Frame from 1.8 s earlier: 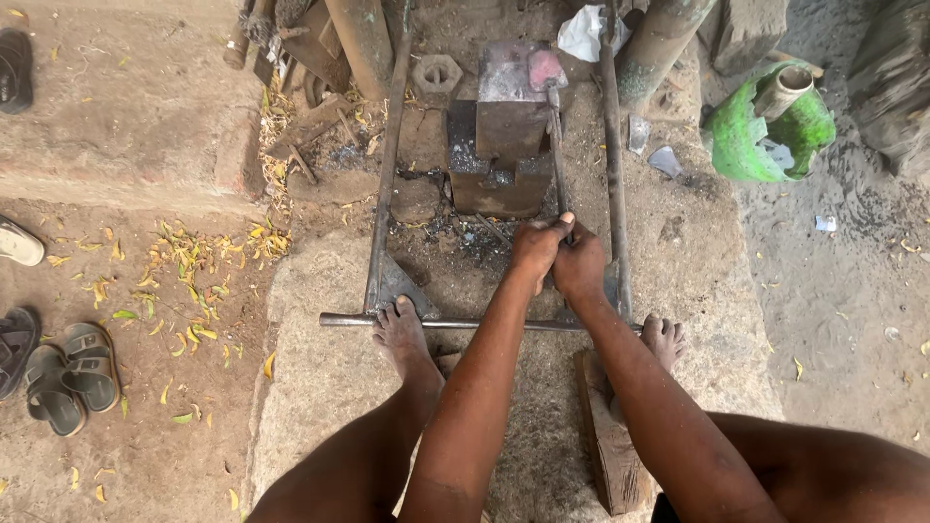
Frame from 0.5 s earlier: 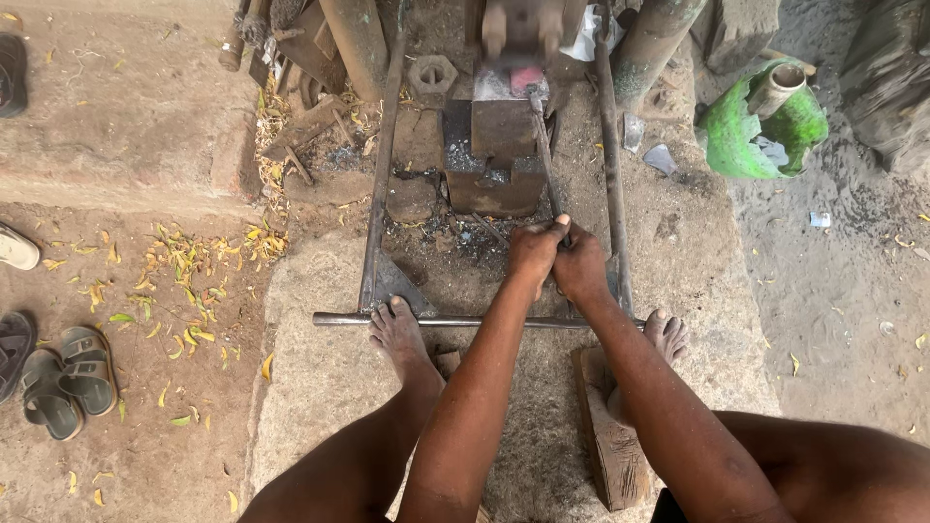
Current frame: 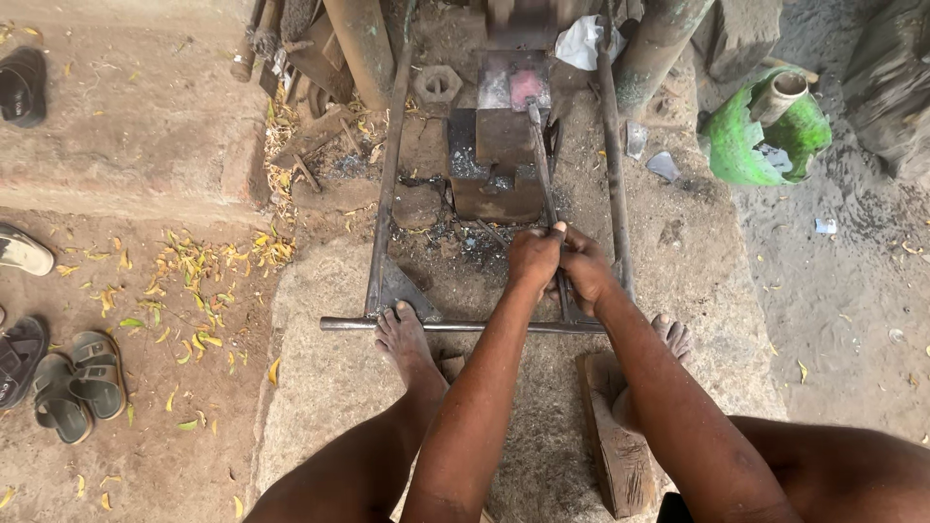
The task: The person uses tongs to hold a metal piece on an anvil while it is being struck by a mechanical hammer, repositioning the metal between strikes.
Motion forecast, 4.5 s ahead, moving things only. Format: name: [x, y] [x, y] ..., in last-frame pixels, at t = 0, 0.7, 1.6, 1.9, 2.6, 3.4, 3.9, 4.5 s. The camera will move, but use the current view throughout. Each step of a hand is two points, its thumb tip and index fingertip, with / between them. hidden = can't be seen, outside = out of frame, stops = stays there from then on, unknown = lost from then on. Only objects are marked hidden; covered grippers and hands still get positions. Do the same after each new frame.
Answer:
long iron tongs: [551, 208] [573, 186] [568, 193] [558, 207] [553, 194] [561, 202] [554, 201] [552, 200]
left hand: [561, 224]/[563, 242] [578, 219]/[598, 218] [577, 229]/[595, 229] [573, 223]/[572, 231] [566, 218]/[566, 227] [550, 209]/[571, 221] [541, 208]/[575, 207] [541, 207]/[576, 208]
right hand: [551, 250]/[542, 239] [583, 235]/[590, 191] [588, 252]/[593, 208] [560, 249]/[553, 229] [558, 241]/[545, 231] [568, 232]/[564, 246] [559, 229]/[555, 234] [560, 233]/[556, 240]

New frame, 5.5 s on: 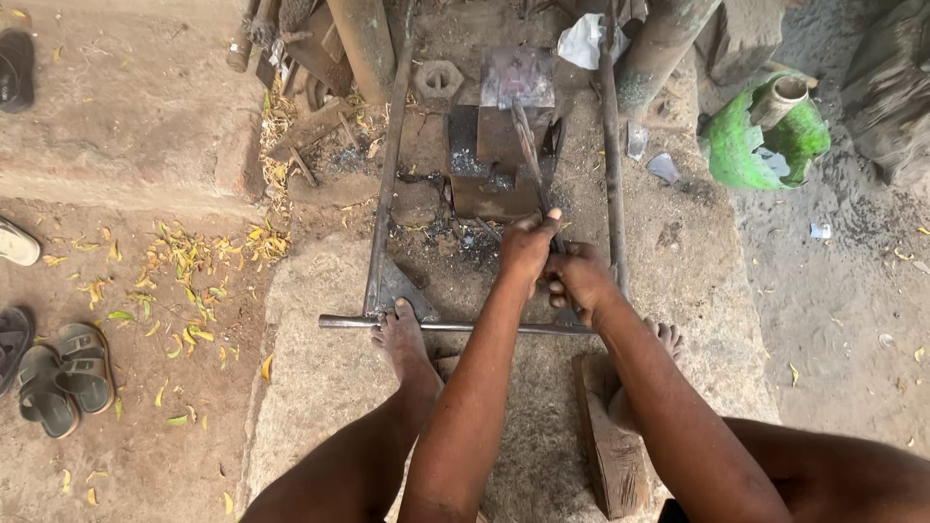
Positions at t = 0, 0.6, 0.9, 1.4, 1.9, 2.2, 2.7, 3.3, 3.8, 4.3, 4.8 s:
long iron tongs: [543, 203] [553, 199] [543, 197] [552, 195] [554, 197] [548, 201] [574, 200] [552, 201] [542, 200] [531, 201] [525, 205]
flat forged metal piece: [513, 87] [528, 88] [504, 86] [527, 80] [525, 88] [513, 95] [532, 91] [506, 90] [498, 91] [492, 99] [493, 96]
left hand: [557, 218]/[555, 218] [566, 212]/[567, 217] [561, 209]/[562, 226] [566, 215]/[568, 226] [564, 215]/[561, 218] [564, 223]/[561, 218] [582, 221]/[587, 222] [567, 223]/[565, 221] [554, 221]/[565, 227] [546, 227]/[548, 225] [540, 230]/[543, 229]
right hand: [546, 262]/[544, 261] [552, 253]/[550, 256] [553, 254]/[553, 261] [555, 253]/[553, 262] [559, 255]/[551, 254] [565, 263]/[556, 256] [583, 264]/[574, 254] [573, 273]/[565, 258] [561, 270]/[553, 262] [548, 274]/[544, 269] [536, 272]/[537, 268]

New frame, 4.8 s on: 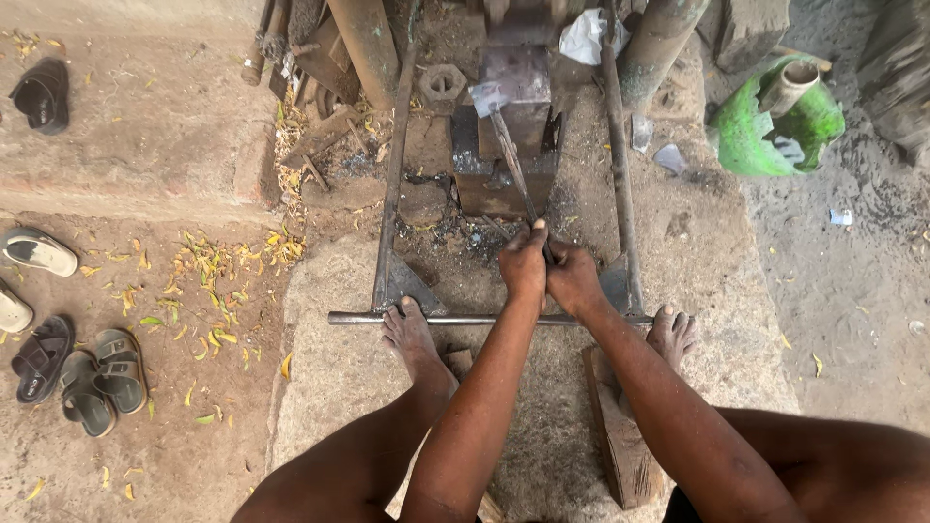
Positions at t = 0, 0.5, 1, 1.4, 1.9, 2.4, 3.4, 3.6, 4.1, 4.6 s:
long iron tongs: [525, 200] [540, 190] [563, 173] [561, 167] [560, 162] [561, 162] [558, 162] [558, 163] [560, 181] [522, 180]
flat forged metal piece: [488, 97] [509, 87] [514, 56] [520, 74] [510, 56] [511, 57] [514, 58] [513, 68] [521, 81] [508, 79]
left hand: [540, 224]/[543, 224] [554, 216]/[561, 226] [567, 198]/[576, 202] [571, 195]/[578, 200] [572, 193]/[582, 197] [572, 193]/[580, 198] [567, 195]/[574, 196] [566, 195]/[571, 195] [565, 199]/[565, 198] [525, 189]/[534, 196]
right hand: [537, 265]/[538, 262] [545, 253]/[534, 234] [568, 231]/[573, 179] [573, 223]/[577, 175] [573, 221]/[578, 169] [575, 221]/[581, 170] [571, 214]/[575, 168] [574, 217]/[577, 170] [555, 238]/[546, 218] [538, 250]/[523, 219]

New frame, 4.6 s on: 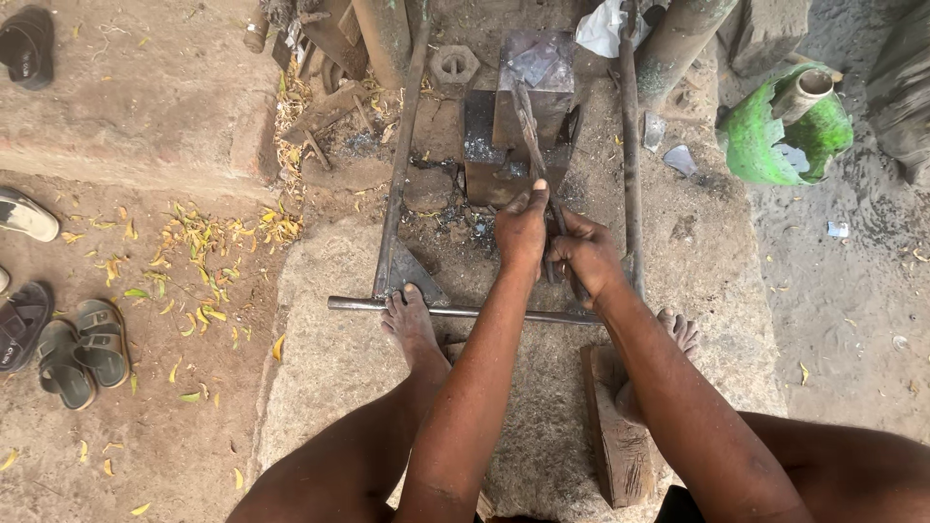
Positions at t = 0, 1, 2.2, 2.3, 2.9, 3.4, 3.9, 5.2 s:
long iron tongs: [539, 174] [541, 180] [552, 174] [552, 175] [524, 187] [563, 185] [547, 194] [560, 177]
flat forged metal piece: [532, 65] [517, 78] [530, 76] [530, 73] [512, 87] [545, 77] [513, 87] [539, 71]
left hand: [541, 184]/[549, 191] [549, 199]/[557, 213] [568, 199]/[566, 219] [567, 199]/[568, 215] [535, 210]/[542, 222] [573, 210]/[579, 224] [563, 218]/[570, 233] [571, 198]/[576, 213]
right hand: [552, 250]/[537, 216] [554, 247]/[543, 212] [552, 239]/[543, 215] [553, 242]/[550, 213] [534, 254]/[522, 227] [564, 244]/[552, 239] [558, 252]/[546, 243] [562, 236]/[550, 224]

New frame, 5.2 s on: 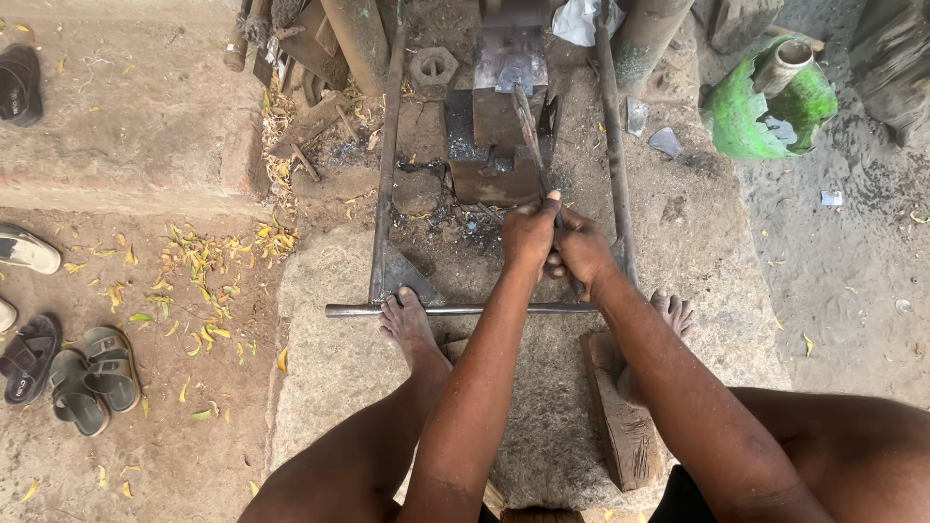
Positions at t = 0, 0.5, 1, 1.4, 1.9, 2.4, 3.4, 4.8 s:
long iron tongs: [542, 176] [587, 137] [588, 130] [585, 130] [584, 125] [590, 129] [571, 155] [528, 199]
flat forged metal piece: [514, 76] [520, 69] [515, 69] [512, 69] [513, 63] [515, 70] [502, 58] [508, 95]
left hand: [555, 196]/[561, 210] [590, 150]/[618, 137] [596, 142]/[617, 138] [595, 144]/[618, 143] [595, 137]/[616, 133] [596, 143]/[621, 140] [599, 170]/[600, 183] [542, 226]/[546, 230]
right hand: [549, 233]/[536, 222] [605, 179]/[607, 136] [604, 178]/[607, 149] [608, 183]/[612, 149] [609, 177]/[610, 156] [619, 179]/[617, 149] [594, 234]/[603, 181] [530, 247]/[533, 245]

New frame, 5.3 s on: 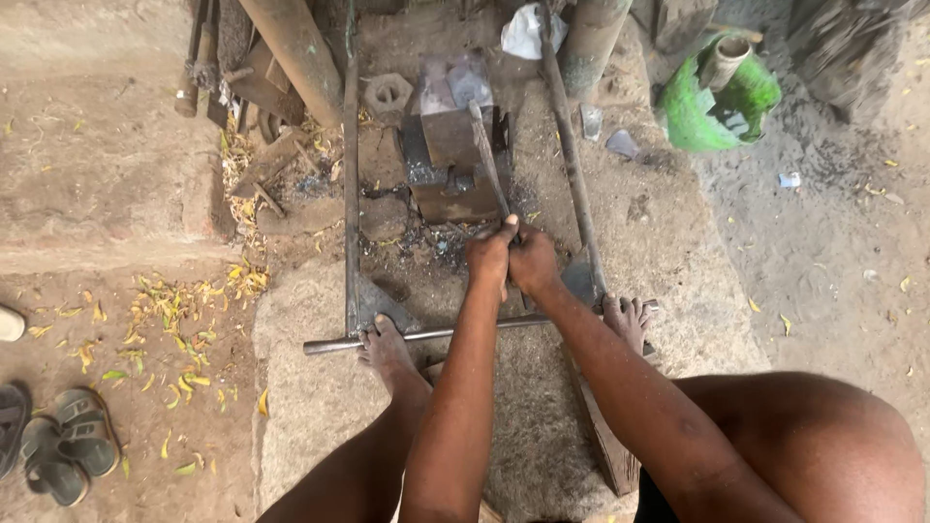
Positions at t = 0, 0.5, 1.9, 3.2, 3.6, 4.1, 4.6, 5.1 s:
long iron tongs: [497, 192] [493, 183] [483, 186] [507, 202] [685, 203] [709, 427] [677, 447] [682, 452]
flat forged metal piece: [468, 89] [468, 85] [448, 91] [465, 97] [584, 126] [683, 326] [649, 361] [646, 365]
left hand: [513, 220]/[514, 222] [508, 214]/[509, 216] [502, 212]/[503, 221] [416, 260]/[398, 251] [413, 281]/[406, 270] [414, 344]/[406, 312] [437, 333]/[434, 302] [429, 341]/[424, 311]
right hand: [502, 243]/[502, 236] [495, 231]/[498, 227] [492, 234]/[491, 233] [503, 234]/[512, 247] [707, 249]/[722, 246] [710, 474]/[713, 448] [688, 500]/[690, 470] [696, 500]/[694, 469]

